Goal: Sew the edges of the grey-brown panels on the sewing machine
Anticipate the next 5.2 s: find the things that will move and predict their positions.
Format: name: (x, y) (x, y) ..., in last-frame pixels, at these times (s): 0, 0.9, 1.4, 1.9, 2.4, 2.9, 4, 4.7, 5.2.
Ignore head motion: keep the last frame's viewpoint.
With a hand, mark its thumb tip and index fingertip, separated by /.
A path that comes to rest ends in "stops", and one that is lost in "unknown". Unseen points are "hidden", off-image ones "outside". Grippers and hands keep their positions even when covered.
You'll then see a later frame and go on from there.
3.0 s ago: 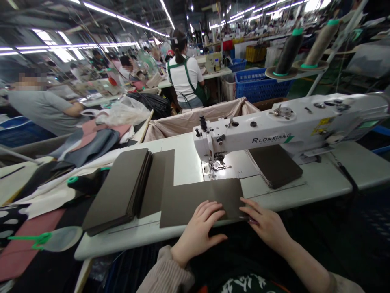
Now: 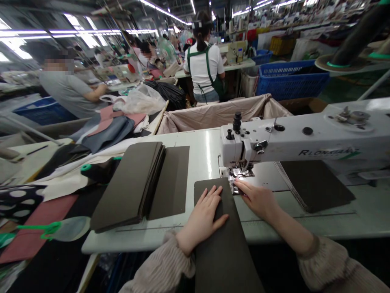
grey-brown panel: (223, 234) (225, 225) (224, 224) (225, 217) (223, 205) (220, 193) (215, 168) (213, 153) (213, 152)

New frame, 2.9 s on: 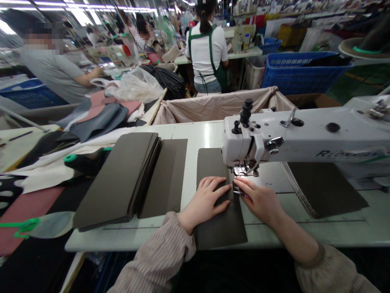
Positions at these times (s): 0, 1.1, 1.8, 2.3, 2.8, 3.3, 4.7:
grey-brown panel: (219, 190) (214, 164) (212, 148) (212, 147) (211, 147) (211, 147) (214, 228)
small thread snips: (239, 191) (239, 192) (240, 193) (240, 193) (240, 193) (242, 192) (265, 261)
left hand: (229, 202)/(234, 186) (227, 198)/(234, 186) (229, 191)/(229, 173) unknown
right hand: (244, 193)/(234, 181) (245, 193)/(234, 181) (246, 194)/(235, 181) (246, 194)/(235, 181) (245, 194)/(235, 182) (246, 193)/(235, 182) (269, 258)/(252, 238)

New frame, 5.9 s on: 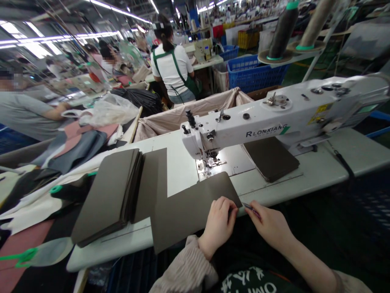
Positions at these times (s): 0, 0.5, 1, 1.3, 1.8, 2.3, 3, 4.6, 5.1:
grey-brown panel: (194, 209) (194, 208) (194, 222) (202, 235) (198, 238) (98, 187) (111, 185) (105, 195) (103, 197)
small thread snips: (250, 208) (244, 209) (251, 195) (251, 186) (244, 184) (236, 193) (199, 244) hidden hidden
left hand: (234, 210)/(236, 211) (201, 242)/(202, 228) (144, 235)/(144, 230) (144, 227)/(146, 226) (119, 225)/(135, 221) (96, 219)/(110, 207) (139, 184)/(133, 171) unknown
right hand: (248, 210)/(251, 214) (241, 211)/(232, 197) (243, 199)/(240, 197) (243, 192)/(242, 192) (238, 192)/(238, 192) (232, 199)/(233, 204) (212, 239)/(190, 232) (116, 199)/(122, 193) (117, 188)/(128, 196)

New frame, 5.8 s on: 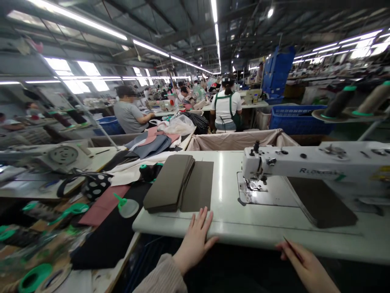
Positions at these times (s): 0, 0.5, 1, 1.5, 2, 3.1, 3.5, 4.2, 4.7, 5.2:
grey-brown panel: (199, 186) (199, 186) (212, 202) (210, 212) (211, 213) (209, 197) (200, 186) stops
grey-brown panel: (322, 201) (322, 201) (322, 201) (322, 201) (322, 201) (322, 201) (322, 201) (262, 236) (241, 237) (240, 233)
small thread snips: (291, 247) (308, 262) (268, 227) (254, 219) (263, 229) (258, 231) (319, 222) (259, 278) (257, 203) (256, 209)
left hand: (217, 240)/(213, 214) (224, 234)/(221, 212) (195, 223)/(197, 217) (186, 212)/(186, 212) (186, 217)/(187, 214) (206, 224)/(220, 206) (217, 214)/(216, 198) (272, 234)/(276, 214) (250, 214)/(249, 196) (247, 209)/(247, 194)
right hand: (284, 251)/(278, 250) (302, 262)/(292, 258) (263, 228)/(256, 223) (248, 220)/(241, 218) (256, 229)/(250, 225) (256, 232)/(249, 227) (312, 220)/(308, 203) (258, 277)/(252, 270) (259, 205)/(250, 195) (260, 209)/(249, 198)

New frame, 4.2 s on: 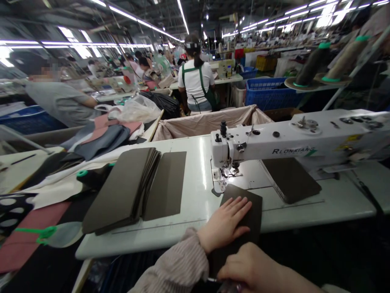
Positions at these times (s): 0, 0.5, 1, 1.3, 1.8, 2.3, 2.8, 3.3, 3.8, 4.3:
grey-brown panel: (236, 227) (217, 229) (216, 226) (215, 226) (216, 218) (216, 219) (216, 220) (216, 218) (217, 217) (216, 207)
small thread snips: (230, 286) (231, 191) (230, 198) stops
left hand: (245, 227)/(249, 203) (223, 206)/(222, 186) (220, 201)/(219, 184) (220, 205)/(222, 187) (221, 199)/(223, 183) (223, 199)/(223, 180) unknown
right hand: (229, 286)/(223, 278) (233, 193)/(224, 185) (234, 197)/(222, 188) (233, 198)/(222, 187) (233, 197)/(222, 186) stops

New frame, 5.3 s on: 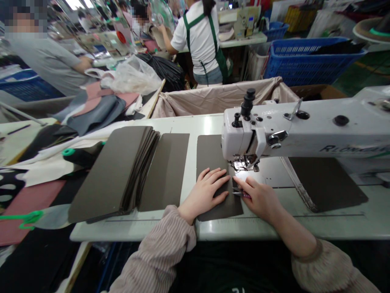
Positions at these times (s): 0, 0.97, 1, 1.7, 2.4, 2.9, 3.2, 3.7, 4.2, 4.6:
grey-brown panel: (217, 173) (213, 153) (213, 153) (212, 141) (212, 141) (212, 142) (209, 173) (200, 228) (215, 215) (214, 212)
small thread snips: (241, 193) (241, 192) (241, 192) (242, 192) (242, 192) (241, 191) (242, 190) (248, 251) (317, 251) (296, 237)
right hand: (244, 193)/(235, 178) (245, 193)/(235, 178) (245, 193)/(235, 178) (244, 193)/(235, 180) (244, 193)/(235, 180) (244, 192)/(235, 180) (246, 192)/(237, 181) (256, 252)/(236, 228) (305, 246)/(297, 243) (290, 239)/(283, 233)

